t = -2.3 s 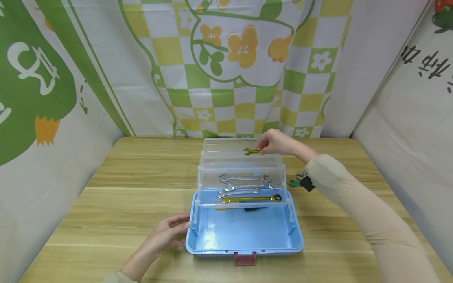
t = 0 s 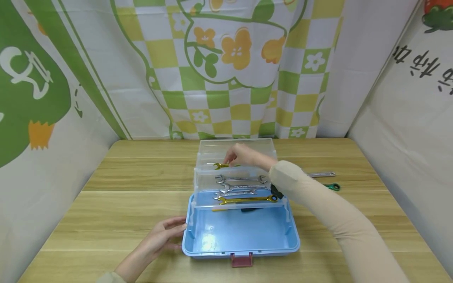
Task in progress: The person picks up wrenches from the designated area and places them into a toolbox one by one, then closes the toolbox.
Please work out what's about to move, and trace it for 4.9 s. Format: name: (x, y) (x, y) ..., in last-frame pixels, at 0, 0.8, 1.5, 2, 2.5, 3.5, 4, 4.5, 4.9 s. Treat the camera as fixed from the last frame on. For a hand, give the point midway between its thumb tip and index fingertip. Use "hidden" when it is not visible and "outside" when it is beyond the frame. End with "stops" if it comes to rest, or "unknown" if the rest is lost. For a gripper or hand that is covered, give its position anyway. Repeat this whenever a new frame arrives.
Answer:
green ratchet wrench: (330, 186) (330, 186) (330, 186) (330, 186) (330, 186) (308, 184) stops
right hand: (222, 164) (225, 162) (266, 166) (288, 177) (299, 183) stops

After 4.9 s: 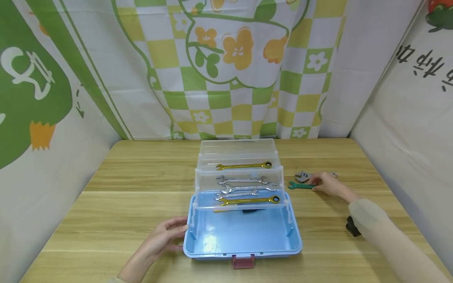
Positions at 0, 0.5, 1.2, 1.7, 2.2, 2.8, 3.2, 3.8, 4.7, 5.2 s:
green ratchet wrench: (311, 186) (312, 189) (312, 183) (311, 178) (311, 170) (306, 157) (300, 151) (281, 146) (254, 148) (241, 154)
right hand: (302, 186) (304, 187) (305, 184) (304, 178) (305, 170) (299, 157) (293, 152) (275, 147) (249, 148) (236, 153)

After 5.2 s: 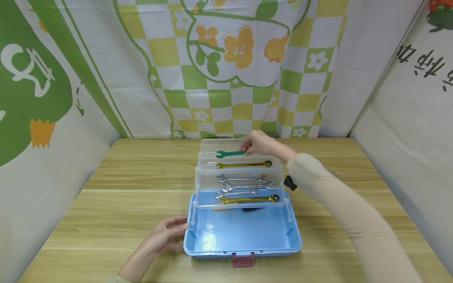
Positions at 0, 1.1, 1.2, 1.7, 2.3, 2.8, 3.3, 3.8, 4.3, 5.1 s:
green ratchet wrench: (241, 153) (229, 159) (229, 159) (230, 160) stops
right hand: (237, 152) (223, 158) (223, 158) (223, 159) (224, 160) (224, 158) (229, 155) (243, 154) (266, 159) (290, 169)

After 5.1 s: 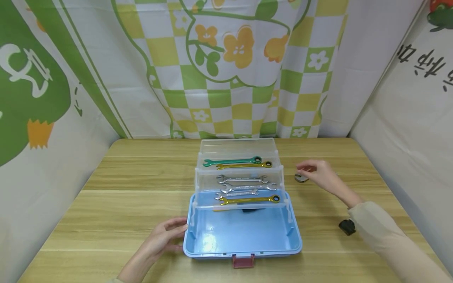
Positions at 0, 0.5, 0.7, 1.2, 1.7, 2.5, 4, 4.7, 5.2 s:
silver adjustable wrench: (303, 178) (303, 178) (303, 178) (310, 175) (311, 175) (309, 176) (311, 175) (311, 171) (313, 164)
right hand: (290, 169) (297, 172) (300, 172) (299, 173) (301, 173) (302, 174) (303, 176) (304, 172) (304, 165)

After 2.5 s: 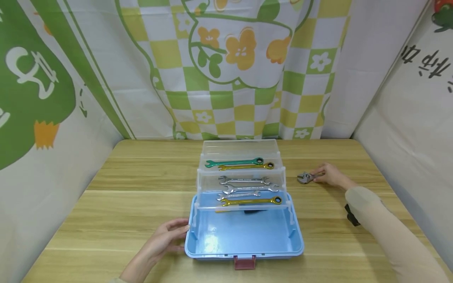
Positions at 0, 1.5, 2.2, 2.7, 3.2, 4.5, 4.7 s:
silver adjustable wrench: (311, 178) (313, 177) (314, 172) (315, 165) (313, 155) (274, 142) (268, 142)
right hand: (304, 176) (305, 177) (306, 173) (307, 166) (304, 156) (266, 143) (261, 144)

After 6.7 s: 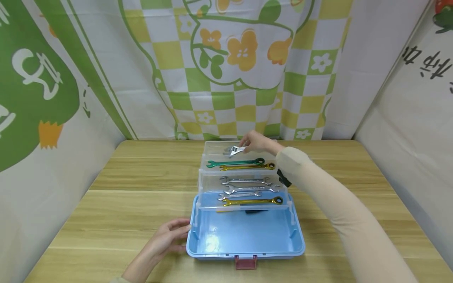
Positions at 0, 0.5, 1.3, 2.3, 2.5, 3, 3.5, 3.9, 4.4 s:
left hand: (186, 221) (186, 221) (186, 221) (187, 220) (185, 216) (178, 192) (182, 173) (185, 172) (193, 175)
right hand: (236, 150) (237, 151) (238, 151) (248, 148) (254, 152) (273, 163) (282, 163) (282, 167) (279, 173)

